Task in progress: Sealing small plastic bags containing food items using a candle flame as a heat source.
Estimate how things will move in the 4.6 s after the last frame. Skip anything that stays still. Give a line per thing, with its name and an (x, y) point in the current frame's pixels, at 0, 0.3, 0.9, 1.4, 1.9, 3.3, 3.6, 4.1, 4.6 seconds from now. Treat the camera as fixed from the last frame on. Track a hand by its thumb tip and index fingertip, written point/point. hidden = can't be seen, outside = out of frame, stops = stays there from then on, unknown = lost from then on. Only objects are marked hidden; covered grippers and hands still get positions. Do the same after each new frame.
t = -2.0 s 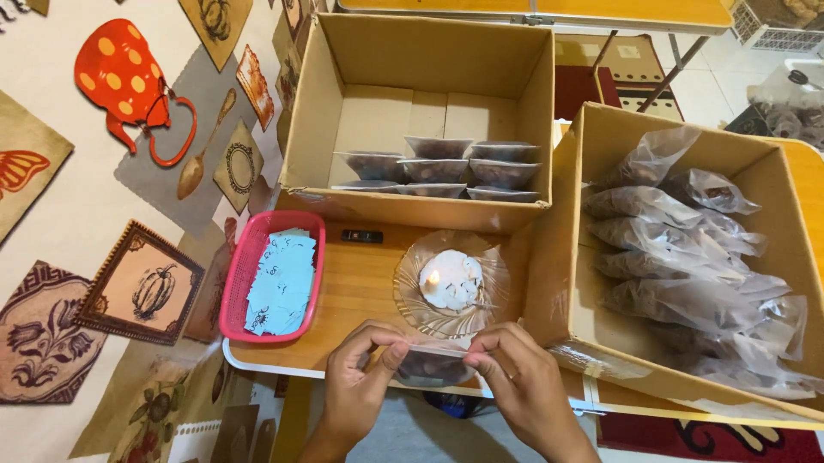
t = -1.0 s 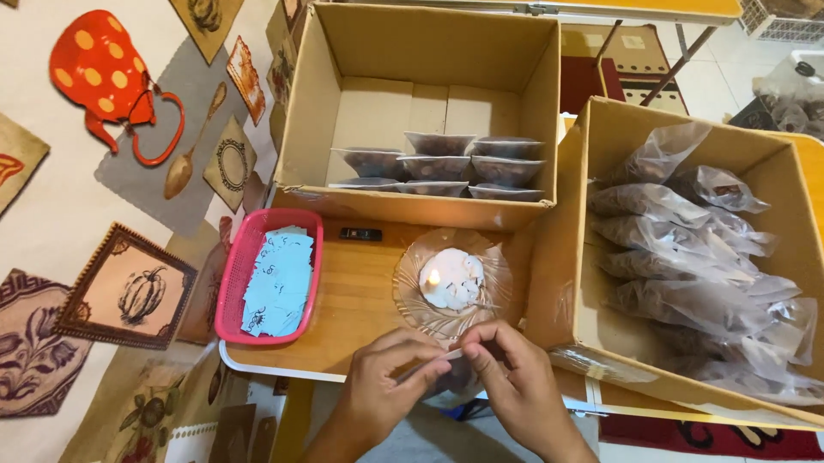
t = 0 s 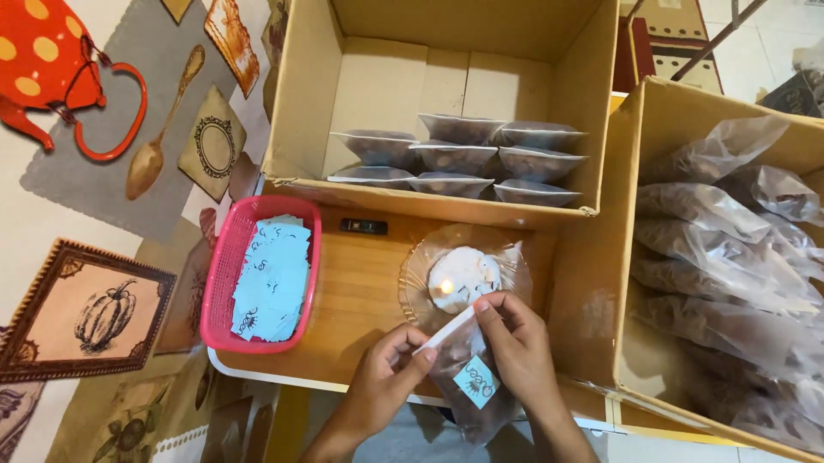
small clear plastic food bag with blue Queen label: (475, 381) (472, 365) (471, 345) (467, 344) (455, 355) (471, 341) (461, 347) (451, 368) (454, 402)
left hand: (434, 349)/(433, 359) (432, 332)/(429, 345) (423, 319)/(422, 332) (418, 317)/(415, 333) (404, 334)/(402, 351) (423, 310)/(422, 323) (412, 322)/(410, 336) (398, 348)/(392, 366) (429, 383)/(434, 377)
right hand: (481, 303)/(473, 312) (479, 298)/(477, 305) (481, 279)/(474, 287) (474, 277)/(469, 289) (458, 287)/(453, 302) (483, 274)/(481, 285) (470, 281)/(467, 298) (450, 298)/(451, 316) (482, 357)/(478, 358)

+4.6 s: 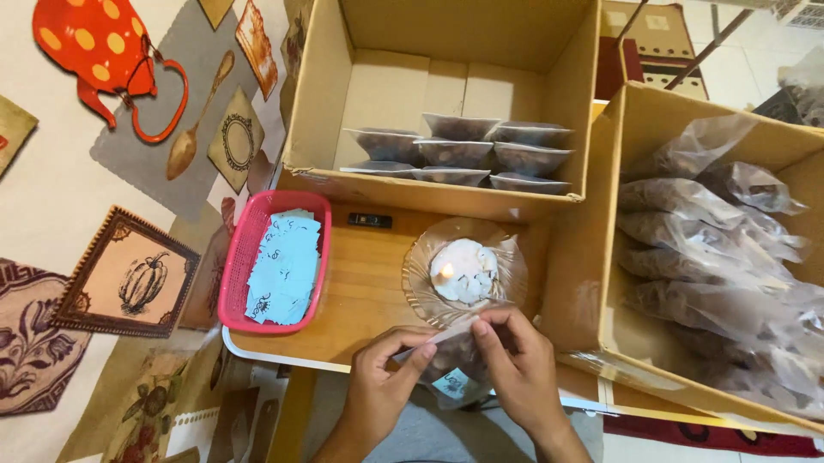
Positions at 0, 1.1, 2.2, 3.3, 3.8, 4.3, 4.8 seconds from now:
small clear plastic food bag with blue Queen label: (455, 365) (452, 409) (461, 396) (453, 389) (446, 383) (440, 373) (438, 354)
left hand: (432, 346)/(436, 343) (455, 390)/(462, 385) (434, 373)/(435, 376) (427, 364)/(425, 376) (403, 353)/(408, 361) (423, 342)/(425, 345) (436, 313)/(437, 316)
right hand: (480, 325)/(476, 328) (462, 398)/(462, 390) (523, 405)/(502, 394) (485, 381)/(487, 382) (495, 383)/(489, 384) (450, 369)/(448, 345) (454, 324)/(453, 327)

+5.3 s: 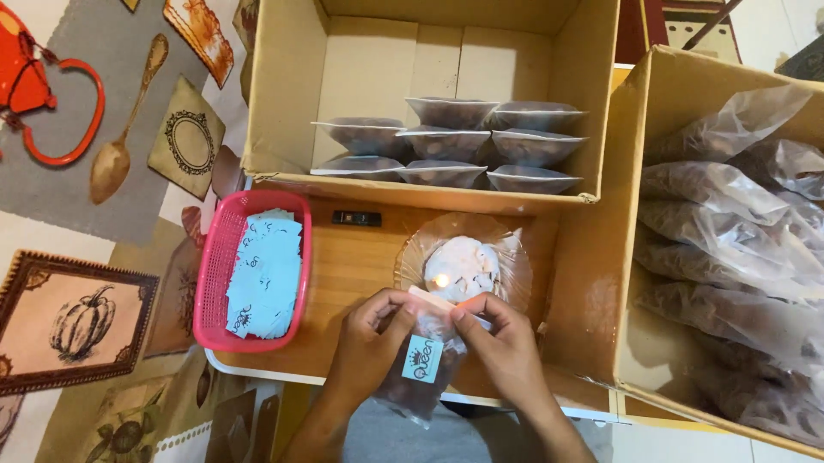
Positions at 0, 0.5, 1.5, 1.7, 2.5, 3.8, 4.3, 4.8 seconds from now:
small clear plastic food bag with blue Queen label: (421, 359) (403, 328) (419, 336) (422, 338) (411, 327) (438, 394) (452, 441) (449, 453)
left hand: (410, 307)/(419, 312) (401, 267)/(405, 279) (426, 270)/(427, 284) (432, 274)/(430, 285) (414, 260)/(414, 275) (436, 348)/(436, 359) (437, 405)/(427, 407) (439, 431)/(443, 431)
right hand: (456, 311)/(455, 325) (457, 298)/(458, 319) (478, 318)/(472, 337) (482, 322)/(474, 339) (468, 303)/(467, 327) (470, 378)/(468, 365) (474, 431)/(474, 427) (468, 435)/(467, 431)

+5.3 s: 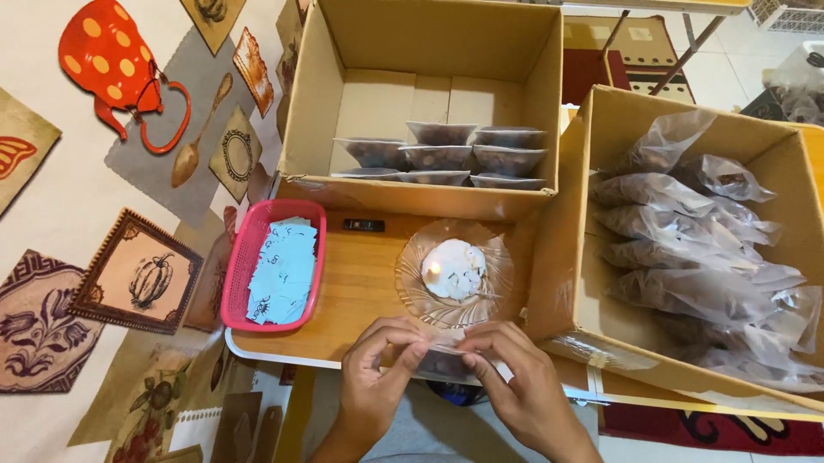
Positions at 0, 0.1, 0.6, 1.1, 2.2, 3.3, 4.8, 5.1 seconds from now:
small clear plastic food bag with blue Queen label: (442, 360) (444, 358) (439, 366) (434, 361) (440, 360) (442, 359) (454, 307) (452, 303)
left hand: (423, 343)/(425, 348) (431, 349)/(431, 353) (429, 354)/(434, 355) (411, 358)/(412, 318) (405, 341)/(401, 357) (438, 335)/(444, 340) (412, 293)/(412, 304) (410, 288)/(412, 302)
right hand: (467, 357)/(460, 355) (466, 362)/(457, 337) (448, 367)/(456, 361) (463, 359)/(464, 351) (482, 342)/(480, 354) (439, 342)/(445, 329) (459, 255)/(453, 267) (457, 250)/(452, 262)

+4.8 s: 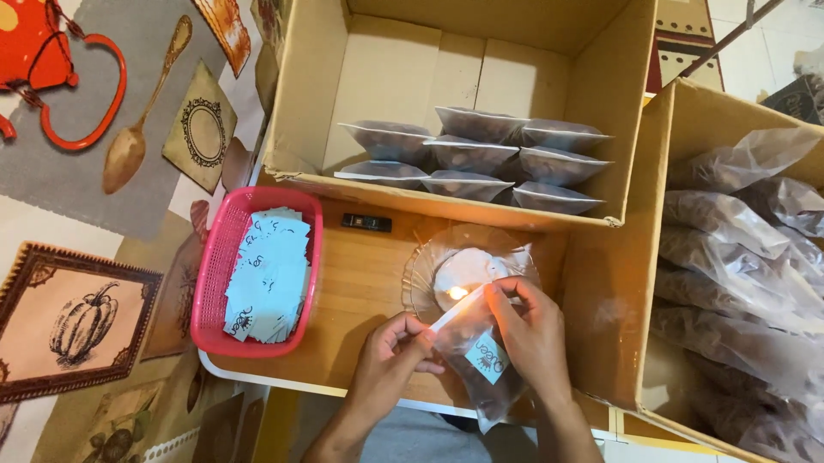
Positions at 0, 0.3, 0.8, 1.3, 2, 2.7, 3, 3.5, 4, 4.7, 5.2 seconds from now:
small clear plastic food bag with blue Queen label: (484, 356) (482, 351) (476, 360) (469, 369) (459, 404) (472, 442) (476, 457) (473, 453) (448, 437) (430, 371) (425, 343)
left hand: (433, 333)/(432, 345) (432, 329)/(431, 341) (422, 340)/(417, 358) (416, 357)/(406, 373) (450, 376)/(457, 373) (463, 429)/(466, 427) (473, 440)/(479, 433) (446, 417)/(447, 421) (434, 388)/(440, 391) (422, 310)/(426, 319) (430, 277)/(430, 291)
right hand: (494, 291)/(484, 302) (492, 284)/(483, 296) (481, 292)/(473, 306) (469, 300)/(462, 316) (470, 373)/(469, 344) (541, 394)/(485, 387) (500, 423)/(491, 427) (523, 404)/(508, 404) (463, 401)/(460, 402) (472, 326)/(468, 344) (481, 315)/(478, 338)

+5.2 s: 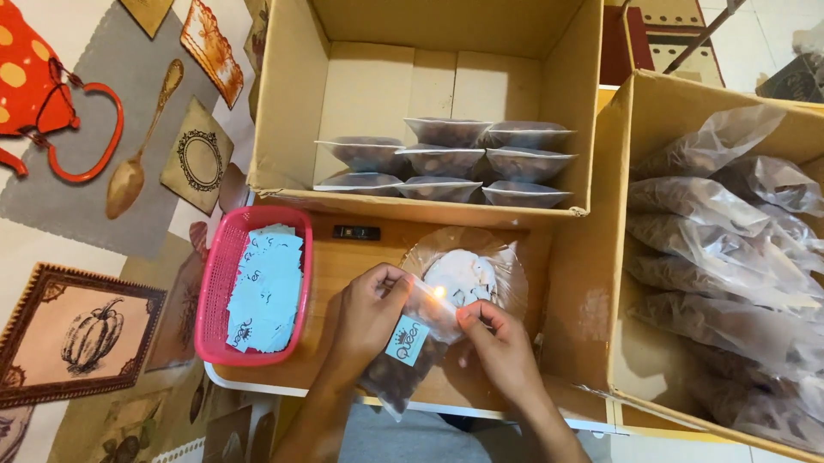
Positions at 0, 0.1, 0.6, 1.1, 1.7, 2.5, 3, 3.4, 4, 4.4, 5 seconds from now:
small clear plastic food bag with blue Queen label: (407, 342) (408, 343) (418, 351) (416, 346) (411, 343) (427, 367) (437, 419) (448, 435) (454, 452) (437, 443) (451, 442)
left hand: (406, 277)/(409, 291) (409, 279)/(412, 292) (422, 287)/(425, 295) (414, 279)/(417, 293) (415, 279)/(418, 292) (431, 302)/(432, 313) (429, 360)/(432, 368) (442, 407)/(444, 409) (437, 434)/(445, 437) (408, 412)/(414, 412) (442, 426)/(436, 429)
right hand: (460, 312)/(460, 334) (463, 317)/(462, 335) (477, 327)/(471, 343) (473, 318)/(469, 337) (470, 321)/(467, 341) (484, 351)/(476, 368) (463, 385)/(462, 382) (465, 415)/(465, 413) (443, 459)/(452, 416) (470, 430)/(472, 425) (474, 437)/(476, 429)

